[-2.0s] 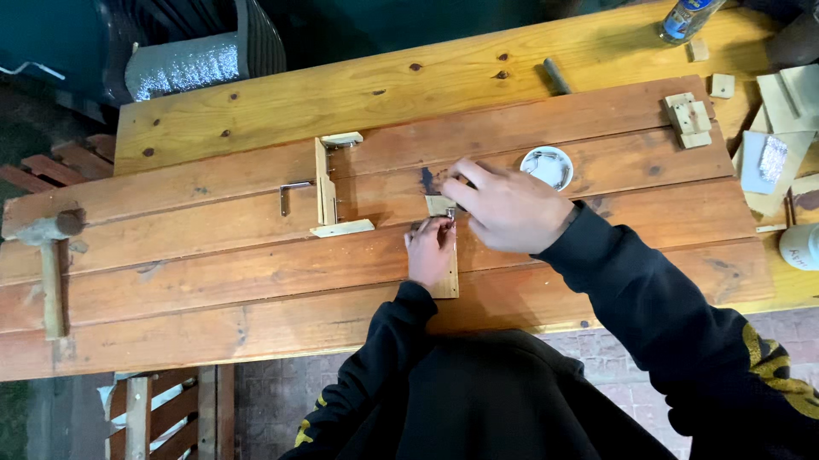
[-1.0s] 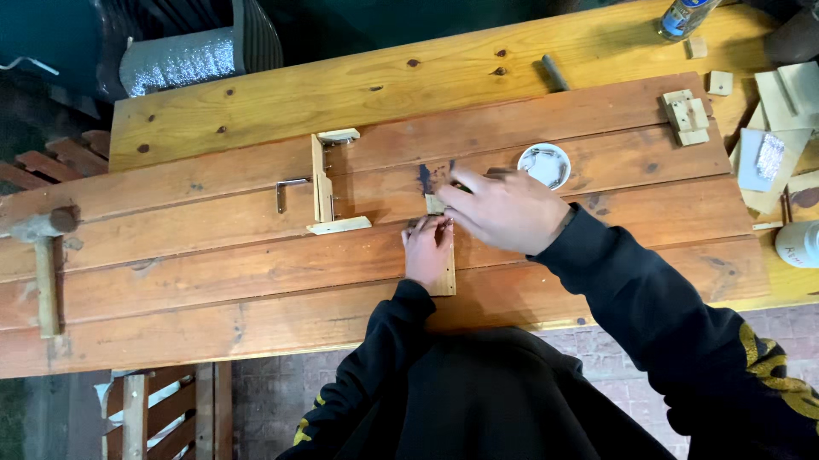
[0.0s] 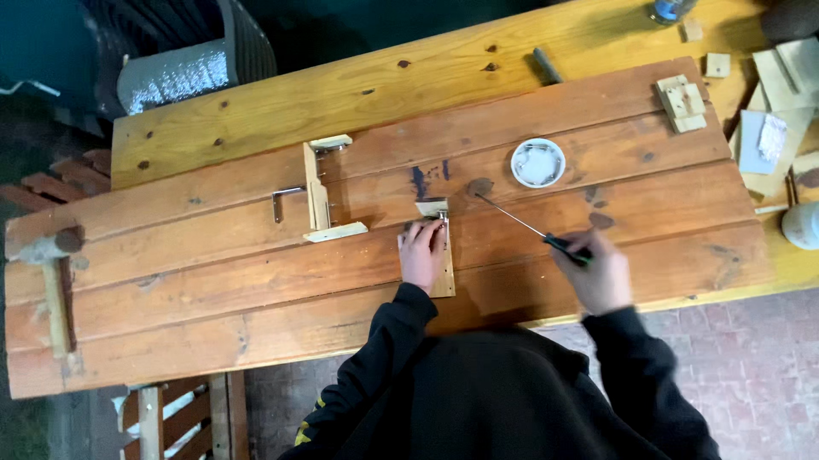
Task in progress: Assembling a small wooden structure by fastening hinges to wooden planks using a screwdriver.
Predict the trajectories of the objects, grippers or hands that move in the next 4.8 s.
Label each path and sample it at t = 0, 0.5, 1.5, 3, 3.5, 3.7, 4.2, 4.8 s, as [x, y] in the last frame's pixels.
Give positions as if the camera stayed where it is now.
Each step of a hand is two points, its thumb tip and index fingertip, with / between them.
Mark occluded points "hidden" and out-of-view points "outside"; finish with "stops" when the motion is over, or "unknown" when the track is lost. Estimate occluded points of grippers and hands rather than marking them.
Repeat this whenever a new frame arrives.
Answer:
green and black screwdriver: [540, 235] [491, 224] [491, 224] [491, 224] [491, 224] [492, 231] [504, 217] [463, 225]
wooden plank with drilled holes: [444, 267] [449, 270] [441, 259] [643, 109] [644, 119] stops
short wooden plank: [431, 207] [433, 208] [412, 202] [436, 233] [447, 232] [449, 231] [448, 237] [441, 227]
metal angle bracket: [443, 216] [445, 220] [431, 226] [451, 258] [461, 257] stops
left hand: [443, 231]/[443, 224] [449, 236]/[445, 231] [431, 215]/[424, 208] [451, 245]/[413, 212] [465, 242]/[430, 206] [460, 239]/[431, 209] [451, 238]/[454, 209] [450, 238]/[451, 210]
right hand: [552, 252]/[572, 253] [452, 241]/[463, 232] [478, 263]/[489, 246] [628, 139]/[647, 136] [501, 265]/[523, 232] [495, 263]/[502, 243] [494, 216]/[498, 197] [459, 218]/[471, 205]

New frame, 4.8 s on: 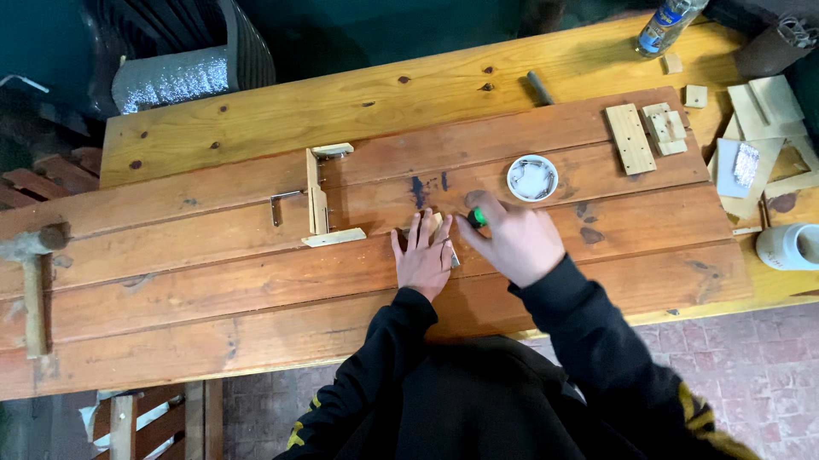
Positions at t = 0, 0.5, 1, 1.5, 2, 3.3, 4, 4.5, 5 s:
green and black screwdriver: [475, 220] [446, 227] [448, 226] [444, 227] [442, 224] [445, 234] [441, 230] [444, 221] [466, 216]
left hand: [448, 244]/[449, 217] [449, 242]/[445, 231] [447, 244]/[447, 220] [449, 244]/[446, 228] [448, 243]/[443, 234] [450, 240]/[443, 236] [448, 241]/[441, 238] [450, 236]/[444, 234] [451, 237]/[452, 223]
right hand: [463, 220]/[475, 208] [448, 222]/[445, 220] [449, 227]/[455, 212] [444, 233]/[441, 218] [444, 229]/[433, 219] [450, 231]/[429, 218] [442, 225]/[425, 214] [445, 224]/[436, 201] [479, 222]/[470, 211]

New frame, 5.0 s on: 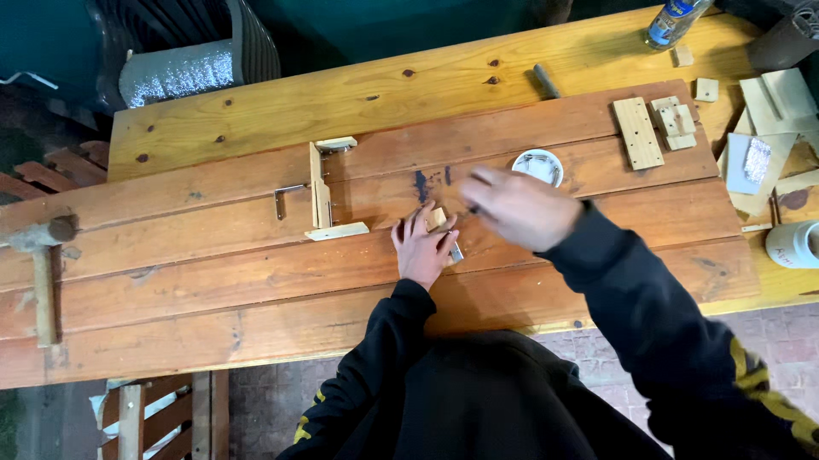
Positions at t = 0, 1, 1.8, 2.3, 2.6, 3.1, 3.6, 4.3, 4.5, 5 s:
green and black screwdriver: [470, 211] [504, 217] [527, 219] [496, 211] [486, 205] [470, 201] [452, 206] hidden hidden hidden
short wooden plank: [438, 222] [431, 228] [450, 242] stops
metal angle bracket: [456, 252] [456, 255] [449, 230] [453, 225] [454, 228] stops
left hand: [455, 232]/[456, 218] [453, 237]/[456, 240] [460, 253]/[440, 227] [445, 236]/[447, 228] [447, 237]/[448, 228] stops
right hand: [483, 217]/[474, 205] [462, 238]/[463, 239] [525, 226]/[532, 207] [476, 216]/[489, 197] [468, 207]/[478, 193] [461, 205]/[463, 187] [457, 212]/[465, 209] [440, 215]/[444, 193] [456, 220]/[430, 205] [450, 215]/[431, 199]

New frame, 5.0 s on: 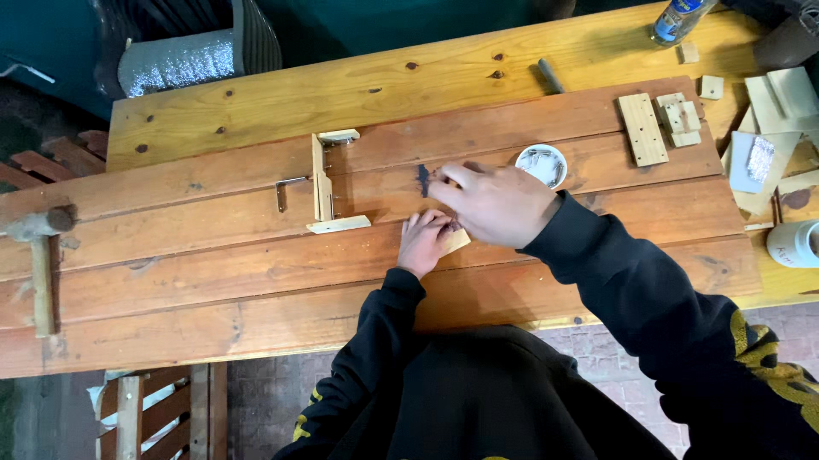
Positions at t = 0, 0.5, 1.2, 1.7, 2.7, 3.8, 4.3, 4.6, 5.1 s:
green and black screwdriver: hidden hidden hidden hidden [538, 193] [515, 218] stops
short wooden plank: [457, 240] [453, 243] [451, 246] [452, 245] [455, 242] [458, 243] [447, 245] [423, 251] [423, 251]
metal angle bracket: [454, 226] [450, 229] [444, 229] [448, 228] [457, 226] [462, 231] [448, 229] [368, 201] [281, 196]
left hand: [452, 230]/[453, 228] [455, 232]/[451, 226] [456, 232]/[451, 224] [461, 232]/[451, 225] [457, 228]/[443, 226] [466, 233]/[454, 216] [441, 233]/[440, 229] [366, 213]/[359, 213] [280, 214]/[266, 209]
right hand: [456, 207]/[437, 191] [454, 206]/[438, 195] [459, 219]/[441, 203] [466, 224]/[443, 203] [553, 200]/[555, 187] [527, 200]/[532, 201] [456, 226]/[467, 229] [377, 199]/[393, 197] [284, 183]/[289, 179]

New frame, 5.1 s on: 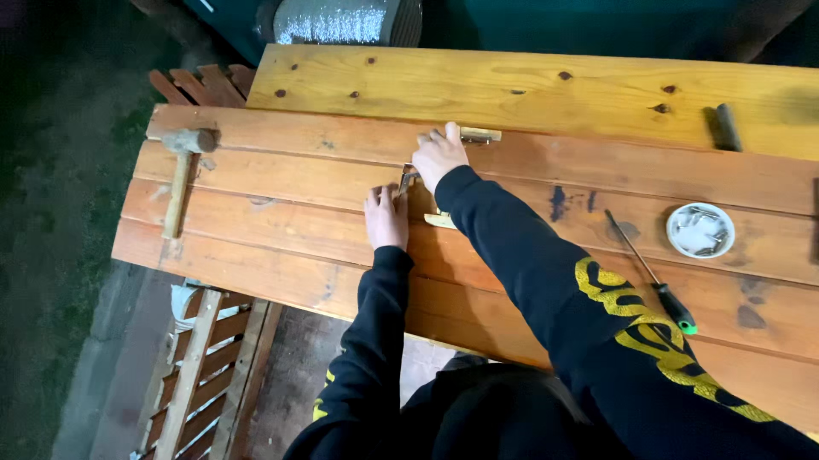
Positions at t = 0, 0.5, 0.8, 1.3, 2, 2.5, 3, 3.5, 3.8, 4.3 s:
green and black screwdriver: [653, 277] [653, 277] [653, 277] [653, 277] [653, 277] [653, 277] [653, 277] [640, 278] [641, 279] [726, 296]
short wooden plank: [529, 273] [529, 273] [529, 273] [555, 274] [747, 218] outside stops
two wooden planks joined by a bracket: [473, 135] [473, 135] [473, 135] [473, 135] [473, 135] [473, 135] [473, 135] [466, 134] [466, 111] [544, 171]
left hand: [404, 194]/[394, 186] [407, 189]/[397, 183] [394, 201]/[387, 204] [537, 273]/[535, 252] [559, 278]/[557, 264] [566, 279]/[557, 260] [540, 238]/[532, 245] [459, 145]/[443, 118] [456, 125]/[442, 121] [548, 188]/[541, 123]
right hand: [419, 166]/[424, 163] [426, 161]/[424, 168] [435, 160]/[449, 157] [563, 300]/[576, 296] [741, 251]/[778, 244] outside [784, 266]/[817, 253] [645, 312]/[659, 292] [643, 310]/[661, 292] [734, 308]/[777, 301]

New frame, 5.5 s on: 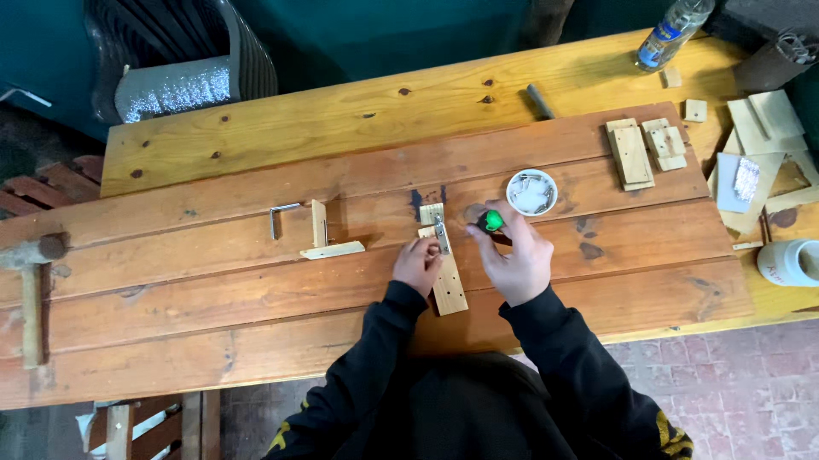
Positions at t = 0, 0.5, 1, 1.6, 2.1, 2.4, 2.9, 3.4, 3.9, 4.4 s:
green and black screwdriver: [486, 224] [472, 222] [464, 214] [456, 232] hidden hidden hidden [446, 229] hidden hidden
right hand: [472, 225]/[489, 204] [447, 220]/[463, 208] [448, 210]/[473, 213] [449, 250]/[439, 217] [447, 230]/[442, 224] [449, 231]/[443, 223] [442, 244]/[433, 223] [450, 232]/[439, 222] [455, 234]/[439, 223] [451, 230]/[435, 217]

